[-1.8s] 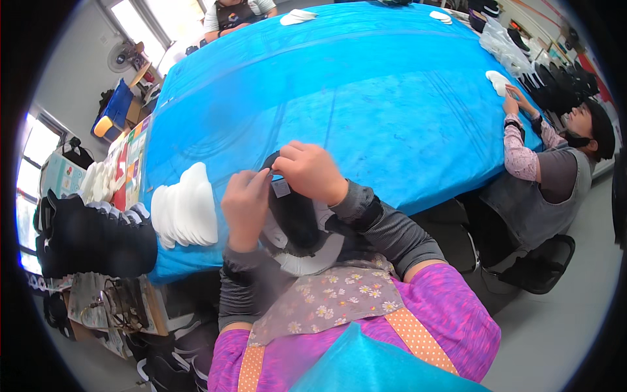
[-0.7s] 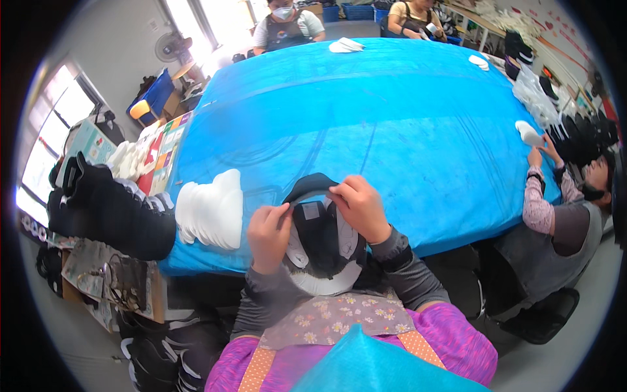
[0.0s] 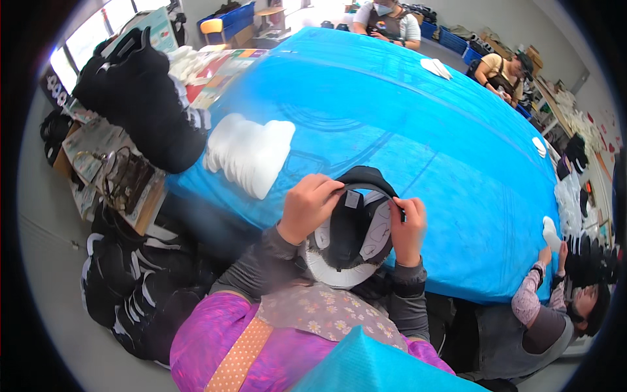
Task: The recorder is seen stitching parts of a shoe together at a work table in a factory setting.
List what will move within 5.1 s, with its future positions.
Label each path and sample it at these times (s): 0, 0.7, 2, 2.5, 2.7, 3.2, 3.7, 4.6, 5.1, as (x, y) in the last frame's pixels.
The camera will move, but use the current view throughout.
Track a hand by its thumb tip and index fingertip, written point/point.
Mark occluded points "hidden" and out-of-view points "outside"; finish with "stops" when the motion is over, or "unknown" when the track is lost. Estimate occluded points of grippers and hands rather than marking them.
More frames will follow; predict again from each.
black shoe upper with white trim: (350, 225) (354, 231) (361, 240) (355, 234) (352, 232) (352, 232) (357, 234) (352, 233) (348, 228)
left hand: (339, 193)/(339, 186) (340, 194)/(338, 189) (356, 194)/(353, 193) (342, 199)/(344, 198) (344, 194)/(341, 170) (345, 213)/(345, 186) (349, 195)/(339, 190) (353, 193)/(348, 185) (340, 186)/(336, 178)
right hand: (394, 203)/(399, 201) (400, 202)/(406, 206) (387, 189)/(387, 184) (400, 200)/(403, 198) (408, 203)/(418, 183) (404, 220)/(404, 201) (399, 206)/(397, 197) (373, 197)/(377, 203) (385, 195)/(388, 193)

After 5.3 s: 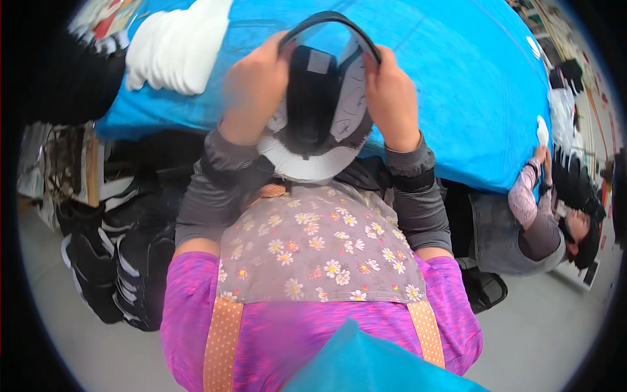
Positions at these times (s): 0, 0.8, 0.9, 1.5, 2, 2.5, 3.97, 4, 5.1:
left hand: (290, 47)/(288, 36) (286, 50)/(280, 41) (289, 49)/(283, 41) (286, 48)/(279, 42) (276, 47)/(269, 50) (286, 47)/(275, 43) (284, 50)/(277, 43) (280, 52)/(273, 45) (330, 40)/(339, 22)
right hand: (366, 60)/(372, 54) (345, 247)/(342, 224) (345, 241)/(342, 220) (274, 191)/(290, 186) (325, 124)/(348, 124) (364, 281)/(357, 273) (470, 259)/(477, 247) (446, 217)/(457, 193) (364, 52)/(371, 41)

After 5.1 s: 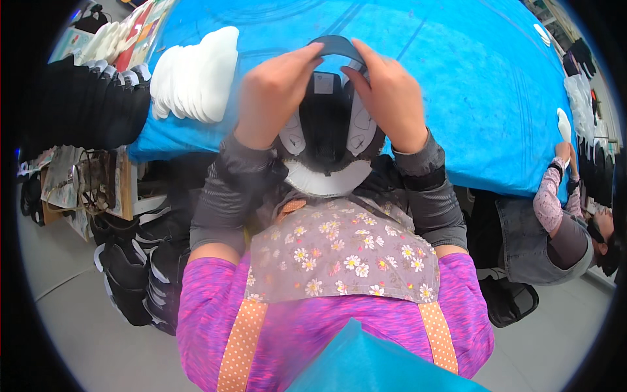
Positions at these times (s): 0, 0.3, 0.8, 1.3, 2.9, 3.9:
black shoe upper with white trim: (328, 118) (325, 120) (333, 123) (338, 129) (316, 139) (320, 129)
left hand: (319, 62)/(322, 44) (322, 73)/(319, 50) (325, 68)/(320, 56) (329, 66)/(316, 65) (298, 83)/(295, 70) (311, 91)/(298, 97)
right hand: (354, 68)/(360, 55) (358, 66)/(357, 51) (354, 69)/(374, 86) (351, 75)/(371, 89) (335, 66)/(335, 56) (336, 86)/(348, 95)

